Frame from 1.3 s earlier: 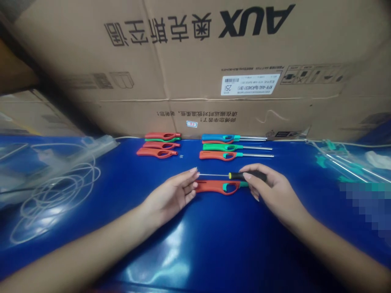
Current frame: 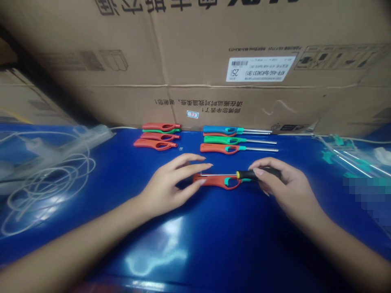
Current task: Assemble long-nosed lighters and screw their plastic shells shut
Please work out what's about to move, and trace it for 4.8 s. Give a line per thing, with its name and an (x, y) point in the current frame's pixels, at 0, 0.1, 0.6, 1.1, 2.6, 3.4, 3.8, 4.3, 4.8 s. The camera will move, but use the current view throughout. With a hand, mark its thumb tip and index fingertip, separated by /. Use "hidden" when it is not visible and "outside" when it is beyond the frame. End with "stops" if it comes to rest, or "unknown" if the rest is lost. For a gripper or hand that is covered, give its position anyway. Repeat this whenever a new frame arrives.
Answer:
orange long-nosed lighter: (223, 181) (223, 181) (223, 181) (223, 181) (222, 183) (231, 195) (231, 196) (231, 195) (234, 194)
black and yellow screwdriver: (243, 174) (243, 175) (243, 176) (241, 179) (250, 173) (238, 194) (234, 195) (228, 195) (210, 192)
tiny metal screw: (200, 175) (200, 176) (202, 177) (204, 182) (218, 196) (215, 206) (215, 206) hidden hidden
left hand: (200, 181)/(212, 167) (201, 180)/(210, 171) (202, 181)/(207, 179) (203, 184)/(206, 184) (200, 191)/(209, 174) (221, 215)/(224, 194) (221, 214)/(224, 196) (221, 215)/(225, 194) (218, 213)/(226, 196)
right hand: (252, 168)/(250, 171) (252, 169)/(251, 172) (252, 170)/(251, 172) (251, 175)/(254, 165) (252, 165)/(265, 131) (237, 190)/(252, 155) (233, 189)/(243, 155) (224, 184)/(228, 155) (229, 168)/(214, 138)

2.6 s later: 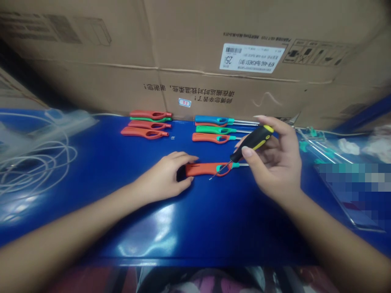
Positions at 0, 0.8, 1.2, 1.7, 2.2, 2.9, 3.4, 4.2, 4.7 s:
orange long-nosed lighter: (214, 169) (221, 179) (221, 180) (221, 180) (224, 179) (224, 179) (222, 181) (223, 179) (224, 178)
black and yellow screwdriver: (241, 151) (232, 163) (229, 164) (227, 159) (215, 154) (216, 161) (222, 162) (218, 163) (219, 159)
left hand: (193, 177)/(201, 161) (212, 197)/(216, 179) stops
right hand: (242, 149)/(255, 117) (228, 171)/(244, 135) (225, 170)/(236, 136) (216, 167)/(222, 137) (222, 151)/(209, 121) (226, 158)/(207, 123) (216, 169)/(205, 145) (226, 159)/(210, 130) (228, 153)/(214, 128)

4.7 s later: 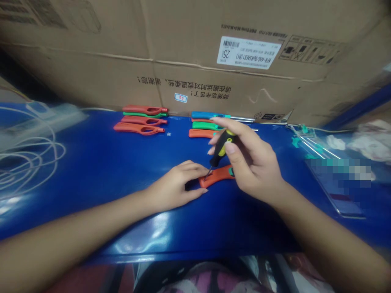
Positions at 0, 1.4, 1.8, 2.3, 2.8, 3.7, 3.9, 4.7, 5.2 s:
black and yellow screwdriver: (218, 153) (215, 155) (216, 155) (227, 157) (221, 155) (225, 161) (221, 156) (219, 155) (218, 158)
right hand: (226, 147)/(213, 121) (223, 150)/(205, 128) (225, 151)/(207, 129) (214, 160)/(211, 142) (225, 156)/(206, 129) (215, 169)/(210, 151) (228, 158)/(210, 129) (226, 154)/(206, 134) (225, 157)/(202, 135)

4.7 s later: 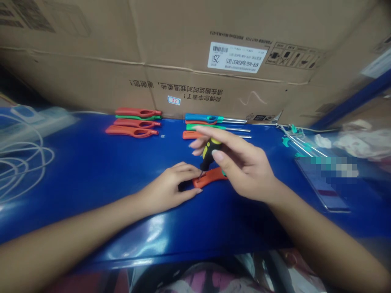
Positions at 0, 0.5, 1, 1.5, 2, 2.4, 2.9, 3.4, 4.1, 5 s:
black and yellow screwdriver: (208, 156) (207, 160) (207, 162) (207, 162) (209, 160) (209, 155) (218, 158) (220, 156) (219, 155) (289, 135)
left hand: (201, 190)/(208, 178) (201, 190)/(207, 180) (202, 189)/(203, 185) (201, 188)/(204, 184) (202, 188)/(205, 184) (202, 189)/(206, 182) (201, 187)/(205, 182) (202, 188)/(205, 182) (202, 188)/(207, 181) (195, 181)/(201, 168)
right hand: (215, 155)/(194, 136) (214, 158)/(190, 137) (206, 167)/(190, 153) (205, 168)/(192, 154) (206, 169)/(196, 145) (215, 156)/(195, 143) (206, 170)/(196, 150) (218, 159)/(194, 141) (215, 158)/(196, 143) (278, 142)/(278, 136)

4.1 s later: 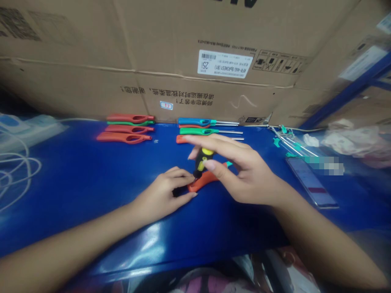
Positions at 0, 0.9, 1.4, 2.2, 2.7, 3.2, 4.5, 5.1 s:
orange long-nosed lighter: (208, 177) (206, 176) (202, 166) (199, 126) (201, 126) stops
black and yellow screwdriver: (201, 164) (281, 136) (283, 153) (278, 153) stops
left hand: (196, 192)/(201, 185) (190, 185)/(195, 172) (190, 172)/(191, 165) (192, 129)/(190, 126) (195, 128)/(193, 124) (192, 131)/(191, 123) (192, 154)/(195, 151) (126, 129)/(127, 120)
right hand: (205, 163)/(185, 149) (269, 143)/(269, 137) (265, 154)/(267, 150) unknown

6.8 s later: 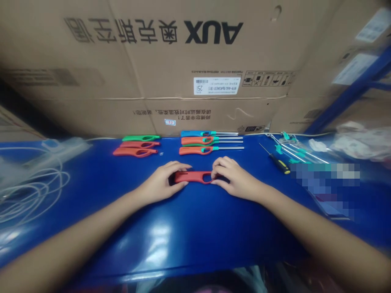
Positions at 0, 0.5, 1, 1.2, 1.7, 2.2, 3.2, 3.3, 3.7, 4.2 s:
red lighter shell half: (195, 176) (192, 176) (191, 176) (191, 171) (195, 191) (214, 189) stops
red lighter shell half: hidden hidden hidden (195, 178) (196, 175) (196, 173) (214, 167) stops
small igniter with white wire: hidden hidden hidden hidden hidden hidden hidden (300, 133) (240, 136) (209, 158)
left hand: (186, 182)/(191, 169) (187, 183)/(191, 169) (188, 182)/(191, 168) (188, 182)/(190, 166) (190, 182)/(190, 166) (191, 202)/(200, 181) (213, 187)/(221, 181) (227, 183)/(232, 177) (217, 196)/(219, 174) (191, 188)/(198, 172)
right hand: (213, 182)/(213, 181) (213, 182)/(213, 183) (213, 181)/(211, 183) (217, 171)/(211, 172) (213, 184)/(212, 185) (285, 147)/(288, 148) (295, 136)/(299, 135) (297, 134)/(298, 135) (251, 142)/(255, 144) (222, 162)/(224, 163)

